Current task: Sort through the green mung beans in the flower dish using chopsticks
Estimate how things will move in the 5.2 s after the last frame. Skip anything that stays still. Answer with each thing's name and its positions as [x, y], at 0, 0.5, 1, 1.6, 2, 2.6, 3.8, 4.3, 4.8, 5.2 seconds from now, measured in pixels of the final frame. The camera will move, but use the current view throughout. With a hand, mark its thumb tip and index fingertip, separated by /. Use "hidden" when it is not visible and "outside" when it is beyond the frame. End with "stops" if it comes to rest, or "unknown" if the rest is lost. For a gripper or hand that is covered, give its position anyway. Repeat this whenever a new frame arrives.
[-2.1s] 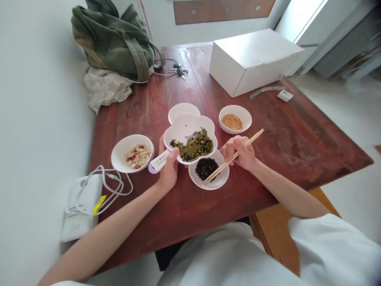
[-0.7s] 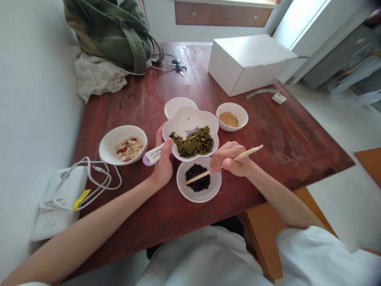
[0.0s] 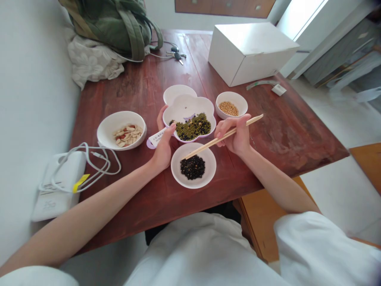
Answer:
pair of wooden chopsticks: [224, 137] [224, 115] [230, 119] [226, 125] [229, 124] [228, 126] [231, 122] stops
right hand: [252, 114]/[220, 139] [245, 84]/[222, 117] [233, 113]/[223, 123] [224, 122]/[218, 129] [226, 119]/[221, 128] [225, 121]/[220, 128] [230, 116]/[223, 126] stops

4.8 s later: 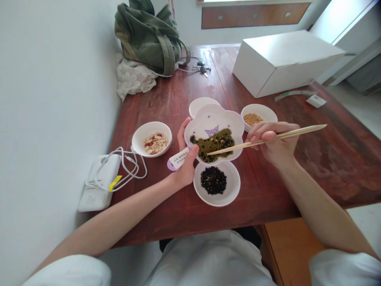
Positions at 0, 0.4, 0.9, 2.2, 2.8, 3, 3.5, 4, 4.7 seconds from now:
pair of wooden chopsticks: [266, 140] [266, 141] [266, 140] [266, 140] [260, 141] stops
left hand: [199, 143]/[185, 118] [199, 143]/[187, 118] [198, 143]/[189, 119] [198, 144]/[188, 120] [199, 143]/[190, 119] [198, 144]/[191, 120] [198, 144]/[188, 118] [198, 143]/[193, 121] [198, 144]/[194, 124]
right hand: [262, 136]/[252, 143] [265, 137]/[253, 145] [266, 137]/[253, 143] [271, 129]/[255, 142] [263, 130]/[251, 142] [262, 130]/[251, 144] [266, 126]/[254, 141] stops

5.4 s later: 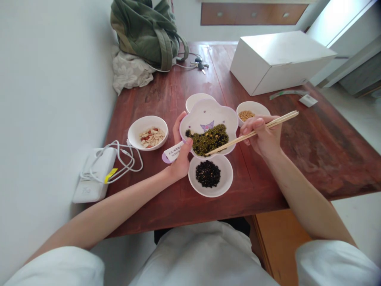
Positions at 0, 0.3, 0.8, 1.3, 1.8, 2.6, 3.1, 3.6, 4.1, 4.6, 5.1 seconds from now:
pair of wooden chopsticks: [252, 134] [252, 133] [253, 133] [250, 136] [257, 132] [252, 137] [257, 132] [256, 134] [262, 131] [256, 134] [258, 135]
right hand: [254, 119]/[244, 135] [256, 119]/[245, 134] [258, 119]/[246, 135] [253, 122]/[243, 137] [261, 118]/[249, 134] [248, 127]/[242, 138] [265, 117]/[251, 134] [256, 124]/[246, 136] [260, 118]/[250, 135] [254, 122]/[244, 136] [261, 124]/[249, 139]

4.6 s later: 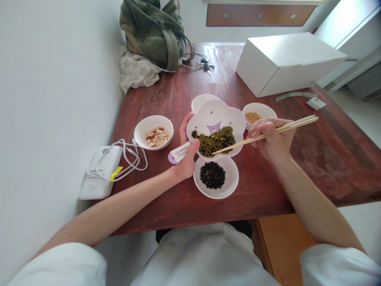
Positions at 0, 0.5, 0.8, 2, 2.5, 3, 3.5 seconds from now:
pair of wooden chopsticks: [265, 136] [267, 137] [267, 137] [262, 136] [258, 132] stops
left hand: [198, 138]/[191, 113] [198, 138]/[196, 116] [201, 138]/[201, 117] [199, 139]/[194, 114] [199, 138]/[194, 114] [196, 136]/[196, 113] [195, 137]/[194, 115]
right hand: [264, 124]/[252, 138] [272, 126]/[257, 141] [272, 127]/[257, 140] [267, 121]/[254, 138] [258, 118]/[251, 136] [258, 122]/[251, 136] [254, 122]/[249, 137]

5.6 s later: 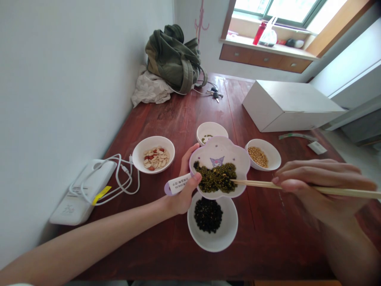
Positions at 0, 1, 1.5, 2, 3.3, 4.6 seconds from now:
pair of wooden chopsticks: [305, 188] [295, 186] [288, 191] [285, 191] [288, 190] [287, 189]
right hand: [277, 179]/[282, 186] [270, 187]/[262, 189] [274, 201]/[259, 195] [274, 200]/[261, 196] [269, 197]/[263, 197] [264, 193]/[262, 196]

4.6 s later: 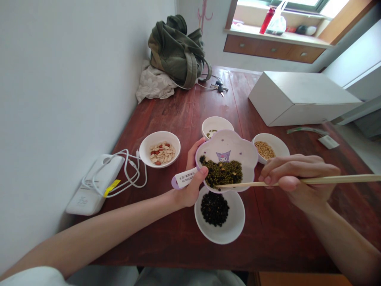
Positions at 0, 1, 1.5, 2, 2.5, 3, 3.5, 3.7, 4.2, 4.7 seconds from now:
pair of wooden chopsticks: [298, 182] [288, 178] [294, 181] [296, 182] [287, 180] [293, 180] [293, 179] [293, 181] [293, 186] [292, 184]
right hand: [273, 185]/[270, 189] [273, 178]/[265, 184] [281, 182]/[268, 189] [269, 177]/[263, 187] [272, 178]/[261, 185] [270, 175]/[267, 185] [269, 174]/[266, 185] [267, 178]/[267, 188] [268, 189]/[268, 192] [271, 182]/[270, 189]

